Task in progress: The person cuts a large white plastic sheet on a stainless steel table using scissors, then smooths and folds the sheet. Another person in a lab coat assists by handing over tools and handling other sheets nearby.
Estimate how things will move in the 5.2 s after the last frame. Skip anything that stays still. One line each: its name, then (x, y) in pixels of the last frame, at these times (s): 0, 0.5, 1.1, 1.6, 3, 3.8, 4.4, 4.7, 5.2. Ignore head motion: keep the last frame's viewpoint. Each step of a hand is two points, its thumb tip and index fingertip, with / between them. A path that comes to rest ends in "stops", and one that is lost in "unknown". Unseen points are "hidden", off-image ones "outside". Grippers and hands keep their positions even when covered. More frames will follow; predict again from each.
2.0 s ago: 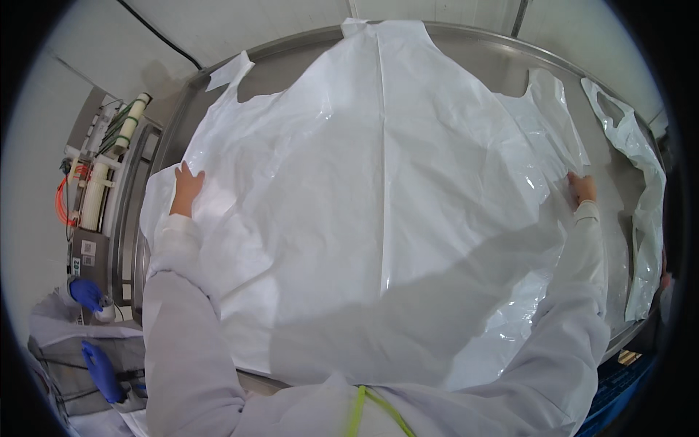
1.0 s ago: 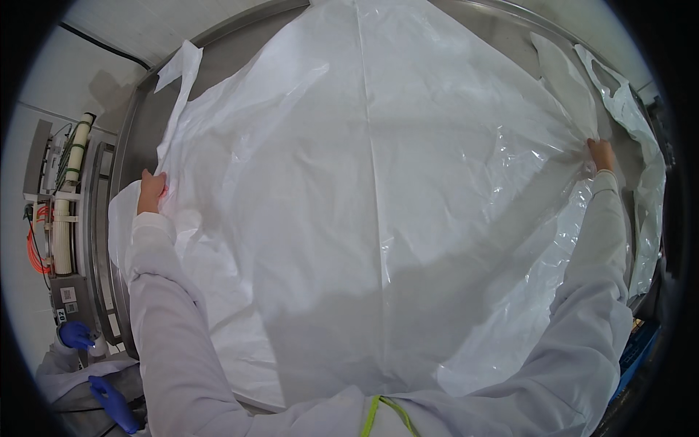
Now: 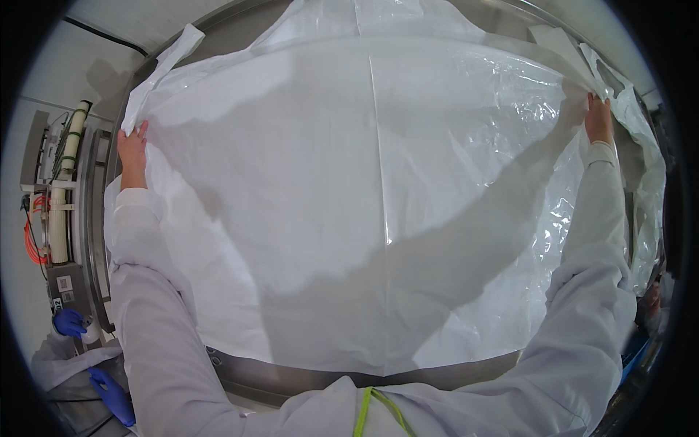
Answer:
large white plastic apron sheet: (380, 164) (370, 207) (370, 207) (370, 207) (370, 207) (370, 207) (370, 207) (370, 207) (305, 147)
smaller white plastic sheet piece: (110, 208) (110, 208) (110, 208) (110, 208) (228, 178) (274, 132) stops
left hand: (136, 126)/(131, 121) (270, 259)/(247, 222) (247, 275)/(227, 257) (203, 263)/(186, 249) (332, 269)/(345, 245) (198, 199)/(185, 190) (167, 209)/(153, 201) (159, 228)/(148, 219) (159, 213)/(156, 207)
right hand: (587, 98)/(593, 88) (515, 221)/(526, 187) (564, 235)/(575, 221) (489, 267)/(505, 242) (373, 283)/(387, 254) (583, 178)/(593, 169) (600, 234)/(607, 227) (555, 259)/(563, 245) (367, 295)/(391, 262)

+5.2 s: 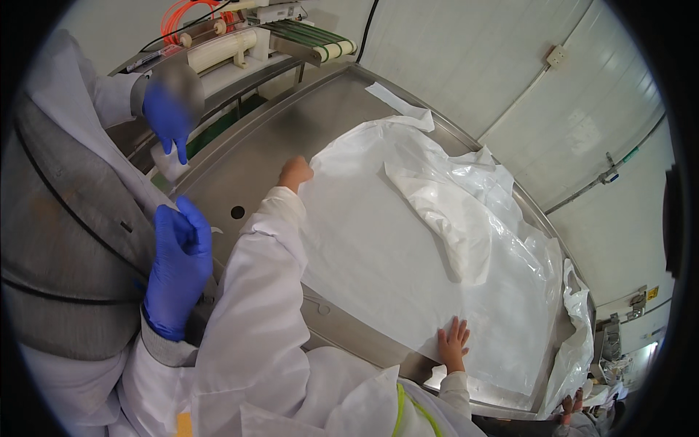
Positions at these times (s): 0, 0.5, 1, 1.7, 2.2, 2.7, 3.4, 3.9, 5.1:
smaller white plastic sheet piece: (450, 216) (450, 216) (450, 216) (450, 216) (450, 216) (450, 216) (447, 216) (443, 250) (432, 255)
small white plastic strip: hidden hidden hidden (268, 233) (278, 229) (305, 169) (263, 163) stops
left hand: (309, 174)/(303, 166) (331, 146)/(331, 148) (308, 175)/(296, 164) (252, 212)/(241, 208) (247, 218)/(240, 208) (267, 187)/(269, 176) (382, 211)/(383, 192) (353, 186)/(348, 166) (306, 281)/(305, 235)
right hand: (439, 332)/(457, 319) (442, 341)/(458, 329) (444, 341)/(460, 328) (441, 332)/(456, 320) (439, 329)/(456, 318) (436, 331)/(452, 319) (445, 273)/(463, 262) (463, 315)/(471, 299) (506, 363)/(516, 367)

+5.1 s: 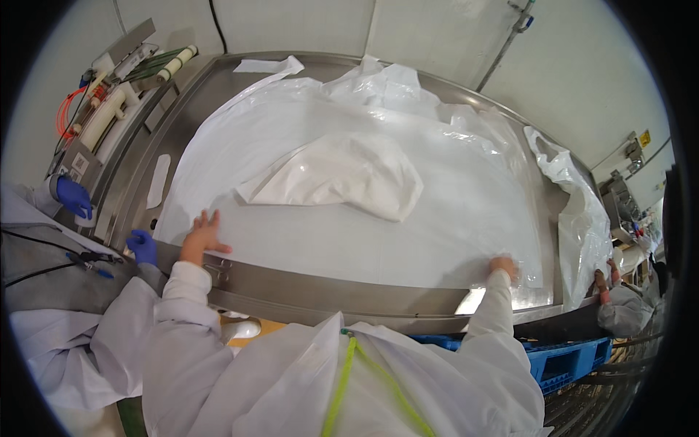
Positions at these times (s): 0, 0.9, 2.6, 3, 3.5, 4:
smaller white plastic sheet piece: (339, 177) (242, 148) (273, 212) (249, 219) (297, 225) (310, 225)
left hand: (228, 253)/(214, 215) (223, 213)/(225, 194) (301, 254)/(299, 248) (303, 260)/(292, 262) (202, 218)/(192, 234) (161, 197)/(157, 197)
right hand: (494, 256)/(510, 256) (252, 229)/(232, 219) (321, 237)/(327, 232) (300, 258)/(300, 255) (426, 201)/(420, 199) (525, 230)/(525, 231)

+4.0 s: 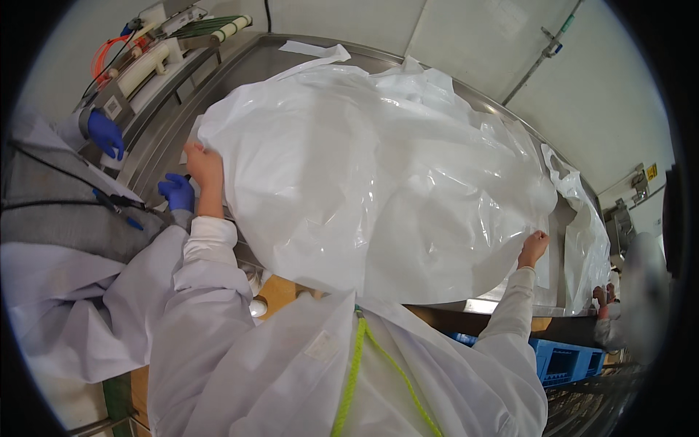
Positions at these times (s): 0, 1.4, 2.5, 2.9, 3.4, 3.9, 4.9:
smaller white plastic sheet piece: (371, 191) (394, 248) (378, 253) stops
left hand: (205, 150)/(200, 149) (227, 177)/(219, 185) (282, 210)/(280, 194) (288, 220)/(281, 207) (324, 207)/(318, 183) (323, 215)/(312, 188) unknown
right hand: (539, 230)/(538, 231) (538, 283)/(540, 286) (490, 222)/(500, 211) (465, 212)/(472, 198) (477, 236)/(485, 230) (483, 247)/(498, 244) (452, 234)/(464, 220)

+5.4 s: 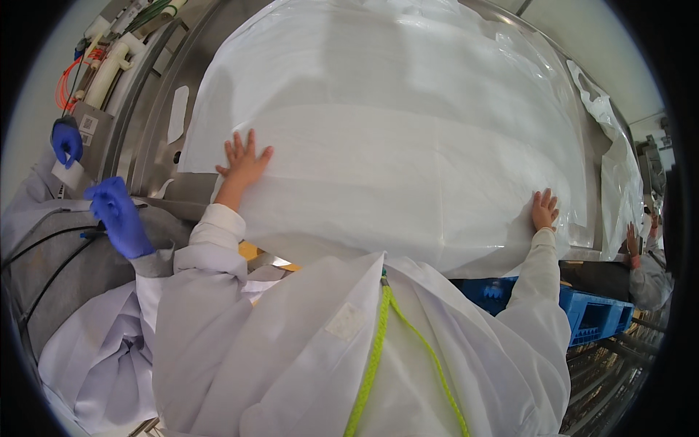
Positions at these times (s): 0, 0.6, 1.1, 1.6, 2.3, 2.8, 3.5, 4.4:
right hand: (534, 190)/(546, 187) (551, 206)/(565, 218) (544, 183)/(557, 191) (536, 168)/(551, 166) unknown

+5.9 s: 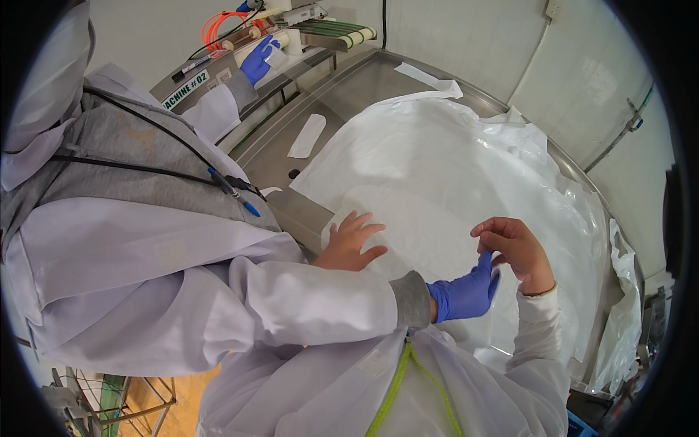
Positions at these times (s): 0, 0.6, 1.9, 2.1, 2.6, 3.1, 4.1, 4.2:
strip of clear tape: (377, 147) (395, 134) (446, 228) (449, 234) hidden hidden hidden hidden
left hand: (423, 272)/(426, 246) (408, 265)/(407, 244) (328, 126)/(327, 133) (333, 126)/(330, 130) (352, 126)/(349, 107) (364, 117)/(373, 112) (371, 120)/(398, 106) (384, 135)/(400, 108)
right hand: (485, 236)/(479, 238) (495, 229)/(490, 228) (545, 306)/(547, 309) (542, 318)/(543, 319) (541, 332)/(542, 332) (547, 340)/(547, 340) (546, 333)/(547, 334) (546, 333)/(547, 334)

